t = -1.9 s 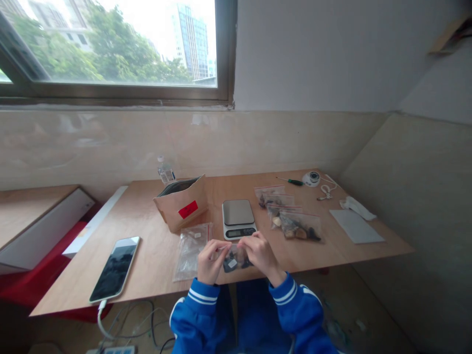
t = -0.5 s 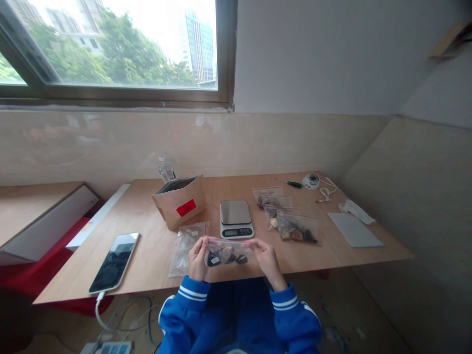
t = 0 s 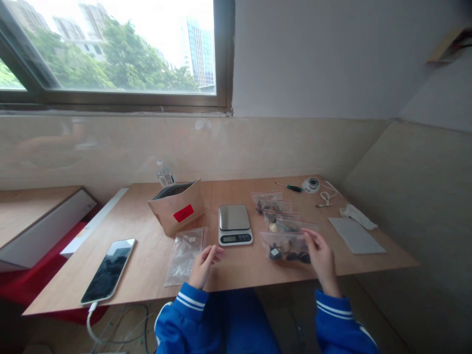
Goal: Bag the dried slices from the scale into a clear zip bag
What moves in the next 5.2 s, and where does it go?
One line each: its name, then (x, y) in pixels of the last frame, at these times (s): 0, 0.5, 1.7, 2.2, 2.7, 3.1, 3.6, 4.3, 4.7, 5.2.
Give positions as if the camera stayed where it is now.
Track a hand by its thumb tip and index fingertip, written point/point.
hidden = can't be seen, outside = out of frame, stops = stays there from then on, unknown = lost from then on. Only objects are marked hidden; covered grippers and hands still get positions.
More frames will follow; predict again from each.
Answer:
clear zip bag filled with dried slices: (286, 248) (299, 245) (292, 229) stops
brown kraft paper pouch: (177, 207) (177, 207) (190, 223) (191, 225) (196, 221) (196, 219) (190, 214) stops
left hand: (216, 246)/(223, 253) (204, 242)/(209, 250) (177, 237)/(176, 242) (189, 247)/(188, 251) (196, 242)/(196, 244) (196, 234)/(197, 235) (178, 225)/(177, 226) (184, 230)/(183, 229) (183, 230)/(183, 230) (187, 226)/(186, 227)
right hand: (306, 234)/(303, 231) (290, 242)/(299, 235) (187, 242)/(188, 255) unknown

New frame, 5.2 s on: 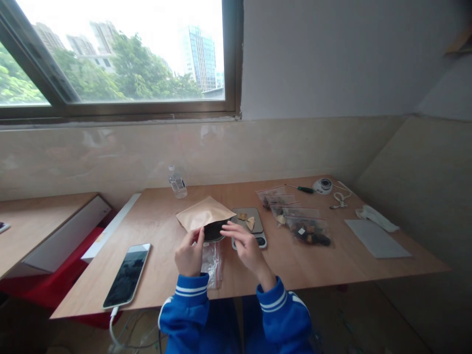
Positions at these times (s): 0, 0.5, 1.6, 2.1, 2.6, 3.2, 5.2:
left hand: (203, 231)/(202, 231) (205, 242)/(204, 243) (193, 234)/(191, 233) (195, 238)/(195, 237) (201, 243)/(201, 242) (200, 244)/(199, 243) (195, 245)/(195, 246)

